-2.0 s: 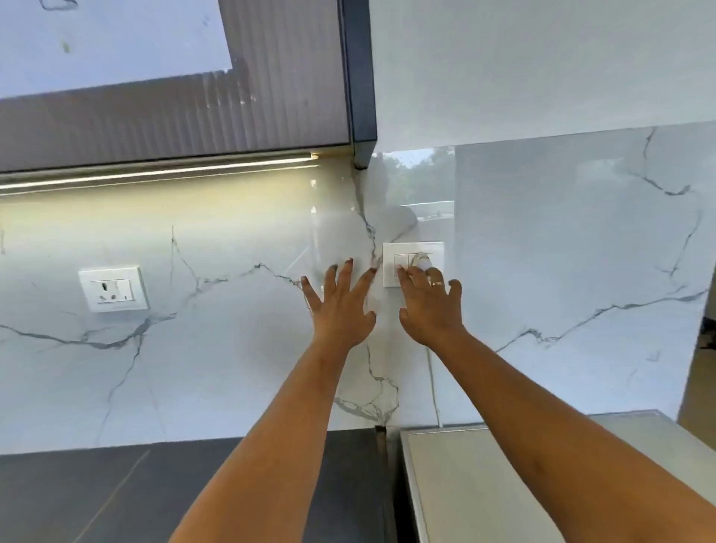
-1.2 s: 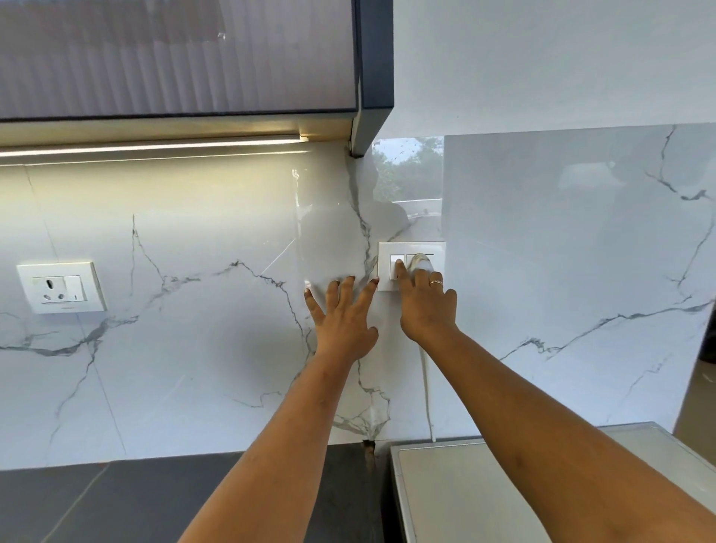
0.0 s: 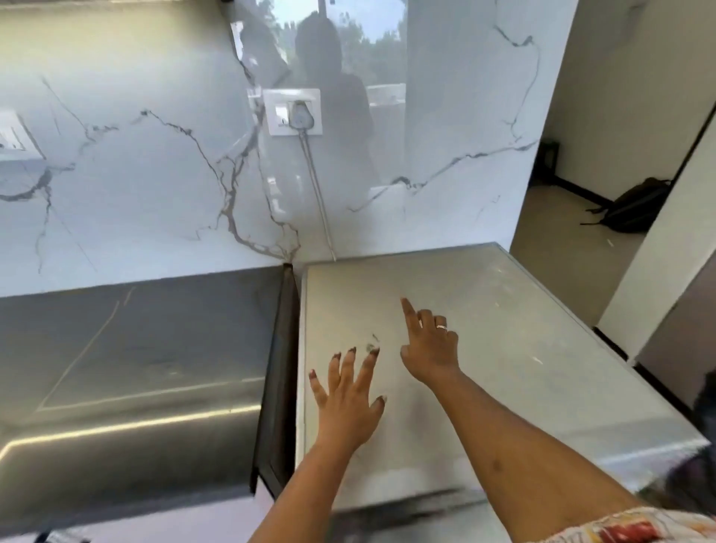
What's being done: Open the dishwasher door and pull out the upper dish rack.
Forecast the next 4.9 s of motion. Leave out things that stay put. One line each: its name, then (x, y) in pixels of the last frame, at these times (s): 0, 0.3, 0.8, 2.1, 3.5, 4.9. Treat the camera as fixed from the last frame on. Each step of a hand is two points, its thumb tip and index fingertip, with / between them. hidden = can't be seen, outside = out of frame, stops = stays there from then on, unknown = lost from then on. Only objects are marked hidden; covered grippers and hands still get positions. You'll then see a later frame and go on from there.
silver dishwasher door: (503, 521) (503, 521) outside outside outside outside
left hand: (383, 389)/(372, 341) (429, 467)/(412, 421) (393, 511)/(416, 465) (404, 499)/(418, 456) outside outside
right hand: (408, 342)/(407, 297) (485, 430)/(492, 385) (492, 479)/(492, 483) (494, 480)/(470, 474) outside outside

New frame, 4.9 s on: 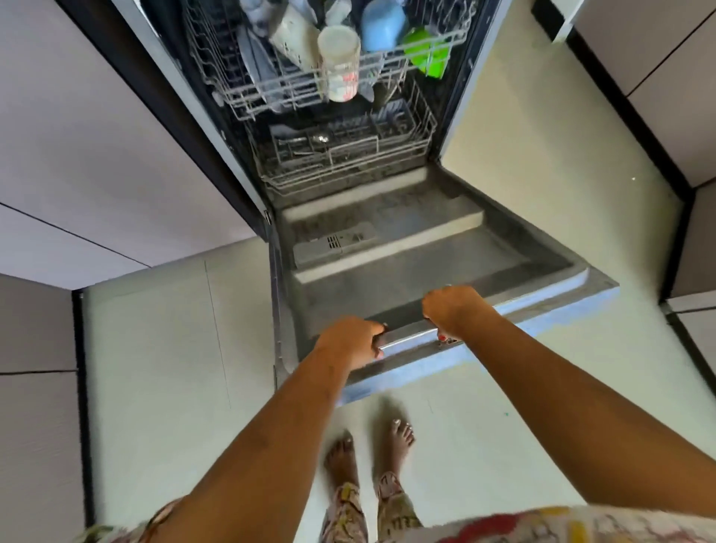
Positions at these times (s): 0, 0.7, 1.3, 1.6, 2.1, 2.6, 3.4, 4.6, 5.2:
silver dishwasher door: (408, 263) (396, 287) (391, 287) stops
upper wire dish rack: (330, 56) (330, 56) (330, 56) (330, 56) (330, 56) (330, 56) (317, 50) (335, 64) (344, 76)
left hand: (383, 352)/(384, 327) (379, 398)/(392, 373) (370, 408)/(385, 379) (368, 415)/(372, 384) (359, 389)/(352, 354) (323, 281)/(314, 256) (243, 72)/(264, 101) (267, 159)/(290, 170) (283, 198)/(297, 200)
right hand: (444, 319)/(437, 308) (433, 374)/(424, 357) (425, 380)/(418, 358) (423, 387)/(418, 362) (369, 380)/(365, 347) (333, 269)/(334, 244) (321, 53)/(315, 65) (352, 135)/(349, 137) (370, 167)/(369, 170)

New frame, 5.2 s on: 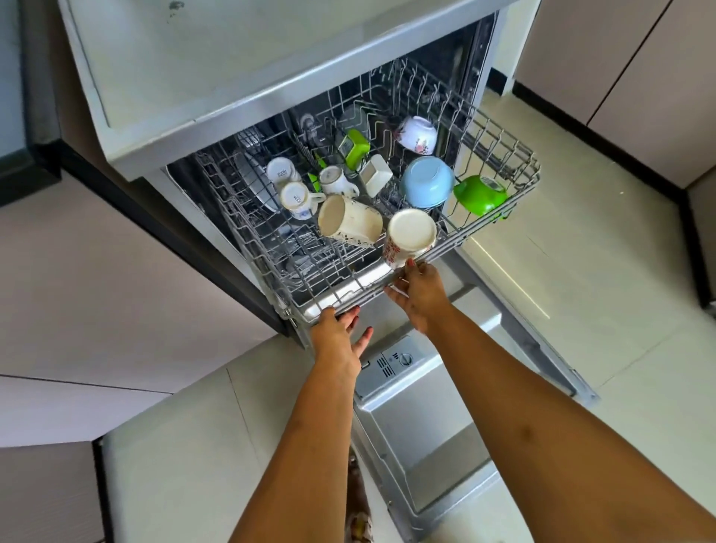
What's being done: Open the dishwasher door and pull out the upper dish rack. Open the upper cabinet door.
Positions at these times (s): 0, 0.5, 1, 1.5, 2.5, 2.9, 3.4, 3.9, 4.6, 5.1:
left hand: (330, 316)/(339, 311) (319, 333)/(323, 340) outside unknown
right hand: (406, 261)/(401, 262) (377, 284)/(378, 284) outside unknown

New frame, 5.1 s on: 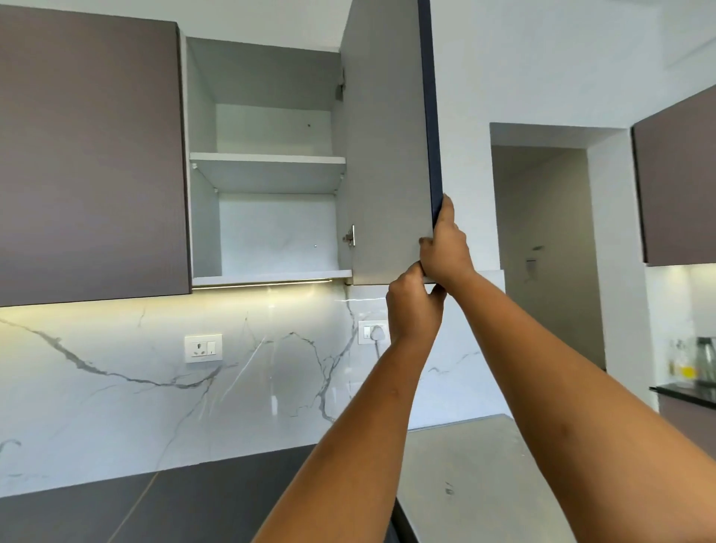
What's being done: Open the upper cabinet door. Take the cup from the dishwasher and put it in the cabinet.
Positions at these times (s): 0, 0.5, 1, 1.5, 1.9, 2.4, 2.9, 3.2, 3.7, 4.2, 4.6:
brown cabinet door with paper drawing: (386, 140) (409, 140) (413, 166) (408, 181) stops
cream mug with black pattern: hidden hidden hidden outside outside outside outside outside outside outside (289, 457)
white mug with red flowers: hidden hidden hidden outside outside outside outside outside outside outside (336, 460)
left hand: (438, 280)/(430, 273) (453, 288)/(465, 267) (460, 316)/(467, 284) (480, 445)/(494, 418) outside outside outside outside outside outside (291, 479)/(287, 421)
right hand: (429, 237)/(447, 193) (472, 239)/(479, 219) (484, 276)/(490, 262) (523, 432)/(525, 412) outside outside outside outside outside outside (322, 476)/(358, 421)

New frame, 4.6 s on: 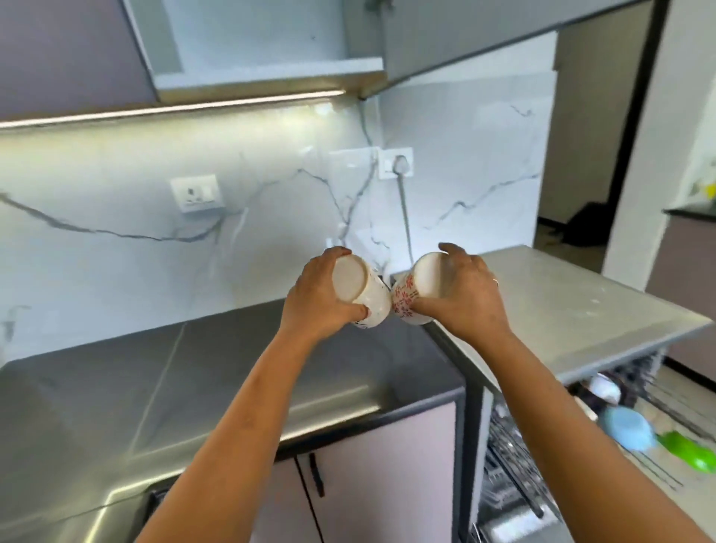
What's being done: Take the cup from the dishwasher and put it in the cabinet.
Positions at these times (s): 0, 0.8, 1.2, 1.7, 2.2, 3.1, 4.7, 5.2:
cream mug with black pattern: (361, 290) (221, 27) (202, 17) (207, 51) (209, 60) (208, 64) hidden hidden
white mug with red flowers: (423, 288) (286, 34) (250, 8) (255, 43) (252, 53) (246, 58) stops
left hand: (369, 311)/(350, 252) (242, 41)/outside (220, 14)/outside (222, 36)/(203, 14) (222, 48)/(208, 45) (190, 46)/(195, 38) unknown
right hand: (409, 305)/(440, 245) (282, 52)/outside (240, 4)/outside (241, 19)/(258, 19) (229, 35)/(247, 33) (265, 43)/(243, 32) (261, 56)/(239, 28) unknown

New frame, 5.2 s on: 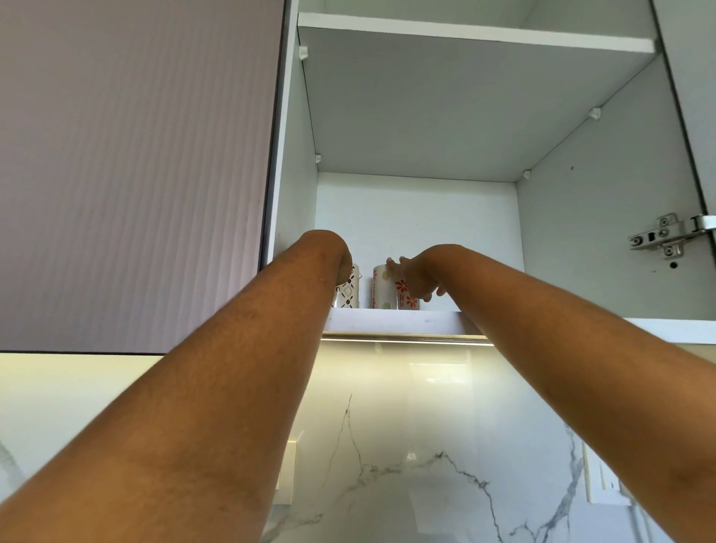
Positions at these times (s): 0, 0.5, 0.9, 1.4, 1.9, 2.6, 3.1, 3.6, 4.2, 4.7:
cream mug with black pattern: hidden (344, 291) (332, 279) (332, 279) hidden hidden hidden hidden hidden hidden
white mug with red flowers: (397, 287) (397, 287) (424, 294) (424, 294) hidden hidden hidden hidden hidden hidden

